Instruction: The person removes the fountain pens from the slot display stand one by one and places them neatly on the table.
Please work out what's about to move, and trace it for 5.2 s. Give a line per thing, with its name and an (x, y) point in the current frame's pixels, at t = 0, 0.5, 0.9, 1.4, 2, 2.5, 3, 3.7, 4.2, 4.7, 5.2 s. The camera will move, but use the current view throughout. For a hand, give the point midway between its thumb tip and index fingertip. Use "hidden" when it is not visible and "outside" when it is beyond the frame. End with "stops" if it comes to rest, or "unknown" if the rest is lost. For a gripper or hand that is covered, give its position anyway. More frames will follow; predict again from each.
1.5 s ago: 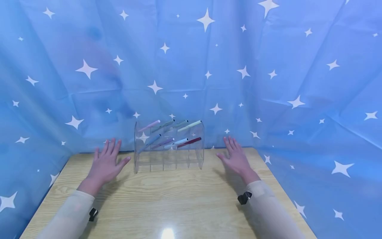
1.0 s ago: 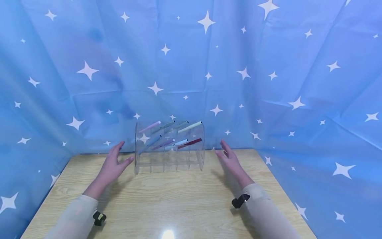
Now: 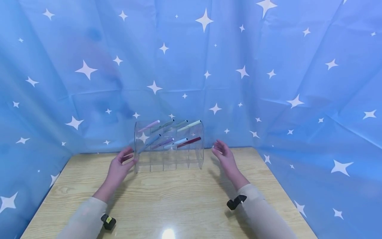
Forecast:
dark red fountain pen: (189, 141) (189, 141) (189, 141) (189, 141) (189, 141) (188, 141) (190, 140) (201, 140) (203, 141) (198, 148) (190, 155)
right hand: (220, 145) (214, 144) (207, 142) (202, 140) (195, 142) (191, 142) (193, 140) (204, 139) (208, 141) (201, 144) (196, 144)

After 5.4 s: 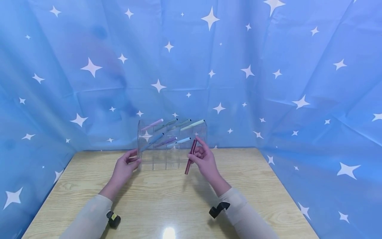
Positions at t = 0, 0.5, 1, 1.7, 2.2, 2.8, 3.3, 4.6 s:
dark red fountain pen: (191, 157) (181, 165) (166, 175) (152, 186) (147, 186) (145, 187) (145, 187) (141, 187)
right hand: (197, 146) (185, 154) (169, 165) (154, 176) (149, 177) (148, 178) (148, 178) (177, 155)

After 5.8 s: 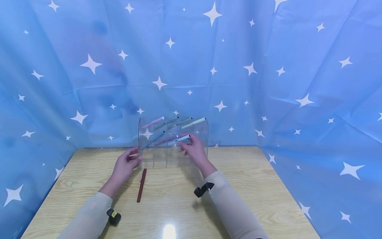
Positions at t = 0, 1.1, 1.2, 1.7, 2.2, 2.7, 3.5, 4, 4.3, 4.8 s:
light blue fountain pen: (179, 139) (184, 138) (185, 138) (190, 138) (189, 143) (186, 147) (180, 157) (169, 170) (163, 178) (156, 183)
right hand: (184, 140) (185, 138) (186, 137) (192, 138) (191, 141) (189, 142) (184, 149) (173, 160) (166, 168) (159, 173)

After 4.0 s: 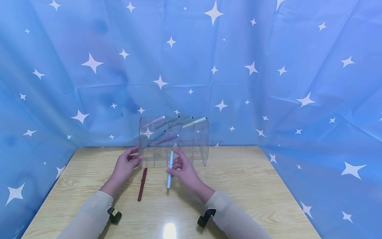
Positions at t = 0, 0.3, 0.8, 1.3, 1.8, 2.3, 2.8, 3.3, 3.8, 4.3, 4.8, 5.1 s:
light blue fountain pen: (170, 169) (164, 177) (157, 182) (154, 184) (151, 185) stops
right hand: (174, 159) (167, 168) (159, 173) (156, 175) (153, 176) (153, 175) (155, 171) (164, 163) (180, 142) (172, 137) (169, 139) (168, 139)

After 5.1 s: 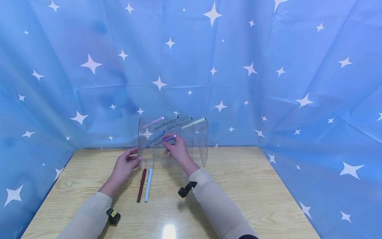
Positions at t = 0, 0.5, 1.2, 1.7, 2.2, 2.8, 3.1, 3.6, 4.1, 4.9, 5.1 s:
purple fountain pen: (165, 140) (168, 139) (178, 138) (183, 142) (181, 148) (180, 151) (180, 153) (176, 160) (165, 175) (156, 185) (155, 185)
right hand: (168, 140) (169, 139) (181, 136) (187, 137) (185, 142) (188, 143) (187, 144) (182, 150) (168, 164) (158, 175) (158, 177)

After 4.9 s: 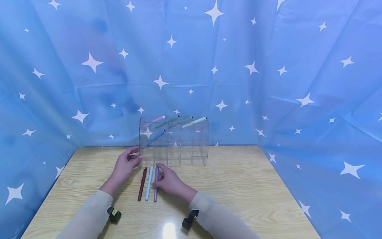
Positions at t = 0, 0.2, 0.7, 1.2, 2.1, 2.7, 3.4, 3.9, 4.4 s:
right hand: (158, 174) (158, 175) (158, 176) (160, 174) (169, 147) (165, 135) (157, 138) (154, 139) (154, 139)

